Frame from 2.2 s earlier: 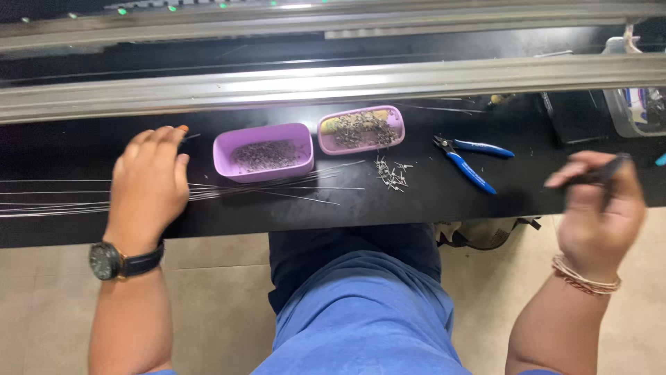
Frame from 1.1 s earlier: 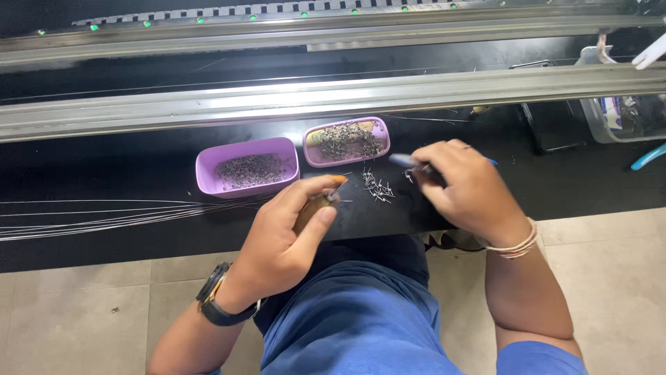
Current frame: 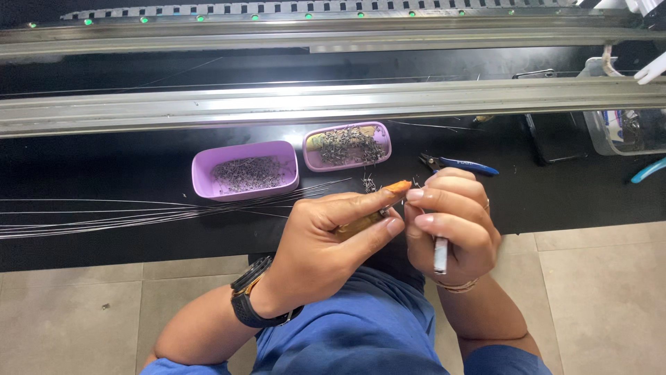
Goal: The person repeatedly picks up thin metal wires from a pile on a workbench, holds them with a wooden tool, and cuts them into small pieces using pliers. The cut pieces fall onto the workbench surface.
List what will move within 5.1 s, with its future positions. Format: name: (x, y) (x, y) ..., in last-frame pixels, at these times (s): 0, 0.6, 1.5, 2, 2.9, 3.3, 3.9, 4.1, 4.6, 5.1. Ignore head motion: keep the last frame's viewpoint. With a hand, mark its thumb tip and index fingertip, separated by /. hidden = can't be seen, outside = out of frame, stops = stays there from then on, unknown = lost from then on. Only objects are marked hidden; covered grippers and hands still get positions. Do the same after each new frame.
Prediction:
wooden-handled tool with metal tip: (361, 224) (327, 188) (328, 190) (323, 200) (328, 195) (333, 189) (319, 197) (316, 211) (316, 214) (314, 184)
black-handled flat-nose pliers: (442, 246) (421, 207) (418, 211) (430, 210) (419, 218) (415, 213) (449, 213) (445, 209) (437, 213) (437, 209)
small coiled wire piece: (407, 198) (376, 168) (383, 173) (383, 172) (383, 172) (383, 167) (369, 185) (357, 223) (354, 231) hidden
left hand: (398, 227)/(403, 187) (360, 194)/(375, 160) (362, 198)/(377, 163) (373, 197)/(376, 163) (365, 197)/(383, 167) (369, 191)/(384, 162) (368, 205)/(361, 174) (372, 223)/(356, 200) (363, 244)/(355, 218) (375, 230)/(364, 205)
right hand: (414, 216)/(433, 225) (424, 229)/(425, 166) (421, 234)/(407, 173) (423, 250)/(416, 174) (430, 242)/(396, 187) (416, 232)/(404, 179) (448, 238)/(434, 179) (448, 239)/(435, 193) (434, 237)/(400, 215) (424, 245)/(410, 195)

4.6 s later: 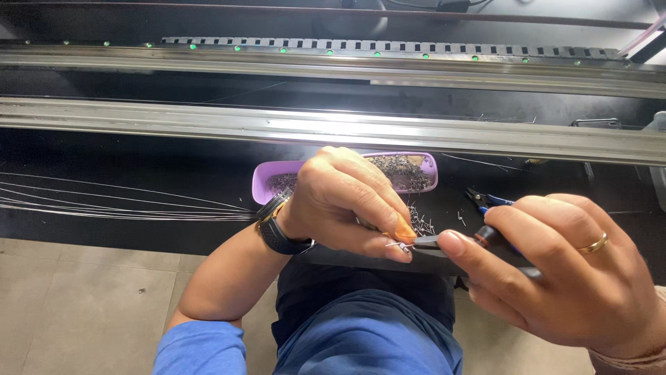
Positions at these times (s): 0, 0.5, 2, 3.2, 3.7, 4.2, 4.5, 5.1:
wooden-handled tool with metal tip: (369, 225) (370, 199) hidden hidden hidden hidden hidden hidden
black-handled flat-nose pliers: (483, 241) (483, 237) (526, 257) (528, 218) (476, 221) (497, 225) (518, 214) (475, 191)
blue-handled wire cutters: (493, 205) (493, 205) (513, 200) (520, 200) (506, 203) stops
small coiled wire piece: (401, 246) hidden (460, 214) hidden hidden hidden hidden hidden
small coiled wire piece: (461, 218) (461, 218) (461, 218) (461, 218) (465, 217) (470, 217) (476, 208) (454, 197)
left hand: (409, 259)/(405, 233) (422, 248)/(414, 223) (448, 216)/(453, 207) (352, 175)/(356, 167) (316, 186)/(320, 165) (320, 188)/(319, 172) (319, 189)/(322, 168) (421, 219)/(437, 196)
right hand: (477, 263)/(446, 238) (466, 271)/(457, 220) (518, 234)/(531, 231) (514, 218)/(528, 208) (471, 225)/(473, 219) (471, 227)/(474, 216) (472, 216)/(493, 207) (450, 210)/(457, 186)

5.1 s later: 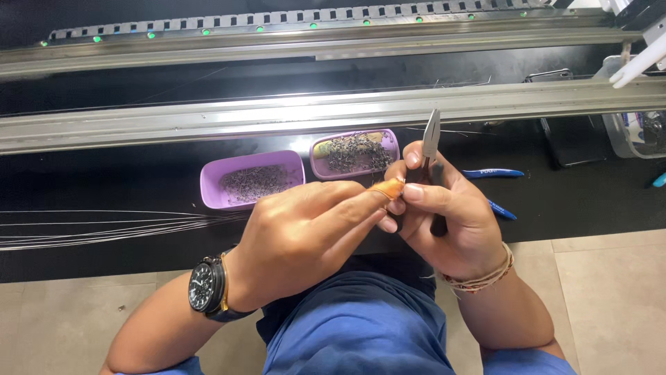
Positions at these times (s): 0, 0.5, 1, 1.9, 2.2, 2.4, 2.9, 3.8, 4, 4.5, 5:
wooden-handled tool with metal tip: hidden hidden (326, 193) (322, 193) (319, 204) (314, 202) (334, 192) (328, 196) hidden hidden hidden
black-handled flat-nose pliers: (429, 170) (421, 174) (425, 207) (416, 220) (419, 226) (426, 219) (406, 224) (416, 228) (421, 233) (444, 224) (421, 244)
small coiled wire piece: (403, 189) (394, 182) (384, 173) (379, 177) (385, 185) (382, 178) (376, 160) (385, 181) (374, 195) (343, 237) (333, 262)
left hand: (376, 210)/(389, 184) (371, 207)/(398, 196) (366, 197)/(384, 168) (360, 196)/(374, 172) (363, 209)/(376, 179) (366, 198)/(370, 167) (344, 203)/(373, 177) (370, 194)/(384, 173) (370, 196)/(382, 193) (351, 240)/(334, 214) (338, 276)/(326, 247)
right hand: (406, 194)/(411, 167) (404, 199)/(402, 170) (424, 230)/(429, 162) (420, 243)/(408, 183) (421, 245)/(407, 189) (419, 259)/(414, 179) (399, 243)/(407, 184) (420, 245)/(410, 187) (427, 253)/(408, 202) (450, 257)/(430, 210) (412, 287)/(384, 246)

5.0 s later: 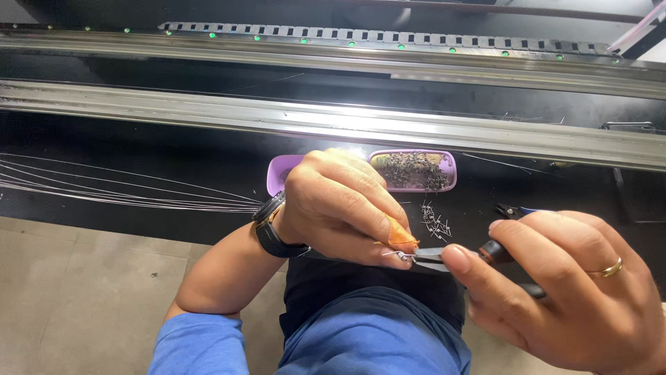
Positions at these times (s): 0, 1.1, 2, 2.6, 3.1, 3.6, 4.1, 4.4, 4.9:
wooden-handled tool with metal tip: hidden hidden hidden (315, 181) (313, 177) (433, 237) (441, 233) (420, 201) (417, 200)
black-handled flat-nose pliers: (487, 257) (485, 227) (513, 218) (456, 236) (471, 232) (550, 236) (520, 258) (516, 228) (486, 234)
small coiled wire piece: (402, 255) (451, 173) hidden hidden hidden hidden hidden hidden hidden
small coiled wire piece: hidden hidden hidden hidden hidden (490, 219) (485, 218) (468, 192) (471, 191)
left hand: (408, 266)/(401, 238) (434, 193)/(445, 168) (361, 177)/(367, 161) (327, 181)/(330, 159) (317, 182)/(317, 168) (468, 246)/(481, 212) (469, 231)/(483, 204) (454, 210)/(469, 182) (454, 210)/(473, 179)
right hand: (469, 297)/(449, 252) (485, 248)/(478, 187) (493, 225)/(496, 193) (461, 235)/(443, 230) (477, 234)/(459, 226) (494, 225)/(526, 217) (499, 232)/(519, 241) (527, 258)/(494, 214) (476, 256)/(498, 201)

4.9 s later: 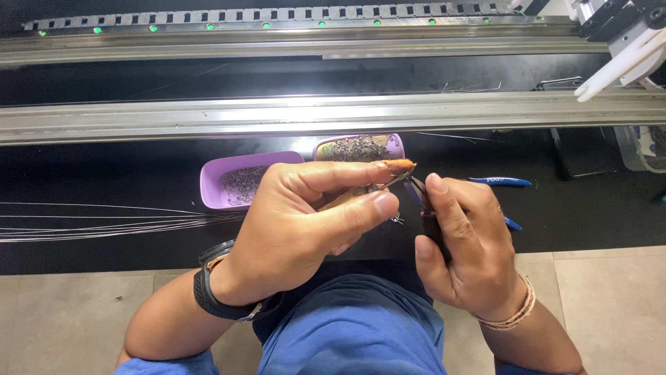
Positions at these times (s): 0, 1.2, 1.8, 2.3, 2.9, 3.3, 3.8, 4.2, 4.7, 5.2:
wooden-handled tool with metal tip: (352, 197) (356, 208) (344, 215) (348, 208) (338, 209) (311, 241) (302, 236) (318, 254) (307, 233) (297, 213)
black-handled flat-nose pliers: (431, 219) (454, 227) (436, 234) (439, 236) (457, 243) (453, 247) (451, 243) (445, 250) (424, 260) (443, 236)
small coiled wire piece: (409, 177) (398, 186) (409, 182) (412, 188) (391, 198) (359, 250) (343, 244) (343, 261) (342, 281) hidden
left hand: (390, 204)/(408, 165) (389, 200)/(395, 171) (393, 200)/(366, 139) (393, 217)/(404, 188) (384, 214)/(382, 195) (369, 267)/(361, 238) (352, 259)/(342, 233) (347, 268)/(342, 243) (342, 291)/(343, 263) (353, 251)/(340, 245)
right hand: (425, 242)/(438, 183) (448, 262)/(450, 191) (434, 254)/(441, 195) (444, 265)/(434, 201) (461, 283)/(441, 209) (457, 284)/(435, 235) (452, 275)/(431, 230) (441, 277)/(415, 246) (418, 259)/(383, 262) (437, 265)/(424, 219)

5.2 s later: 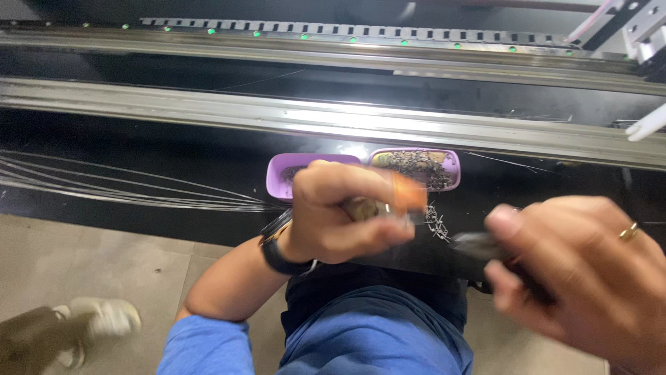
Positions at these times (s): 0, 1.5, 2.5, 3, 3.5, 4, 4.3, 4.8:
wooden-handled tool with metal tip: (364, 209) (431, 207) (360, 193) (303, 184) (322, 193) (334, 189) (430, 251) (440, 257)
black-handled flat-nose pliers: (505, 257) (518, 242) (532, 214) (469, 237) (463, 228) (531, 239) (571, 251) (547, 295)
blue-handled wire cutters: hidden (506, 219) (523, 198) (545, 205) stops
small coiled wire piece: hidden hidden hidden hidden hidden (491, 221) (498, 231) (498, 242)
left hand: (414, 252)/(399, 246) (454, 207)/(454, 174) (386, 183)/(386, 150) (314, 183)/(324, 157) (338, 192)/(340, 159) (340, 190)/(339, 169) (462, 261)/(478, 230) (480, 260)/(495, 229)
right hand: (494, 285)/(486, 236) (486, 239)/(501, 214) (517, 215)/(532, 195) (474, 237)/(463, 230) (470, 233)/(454, 224) (490, 225)/(497, 218) (506, 235)/(550, 230) (513, 251)/(553, 271)

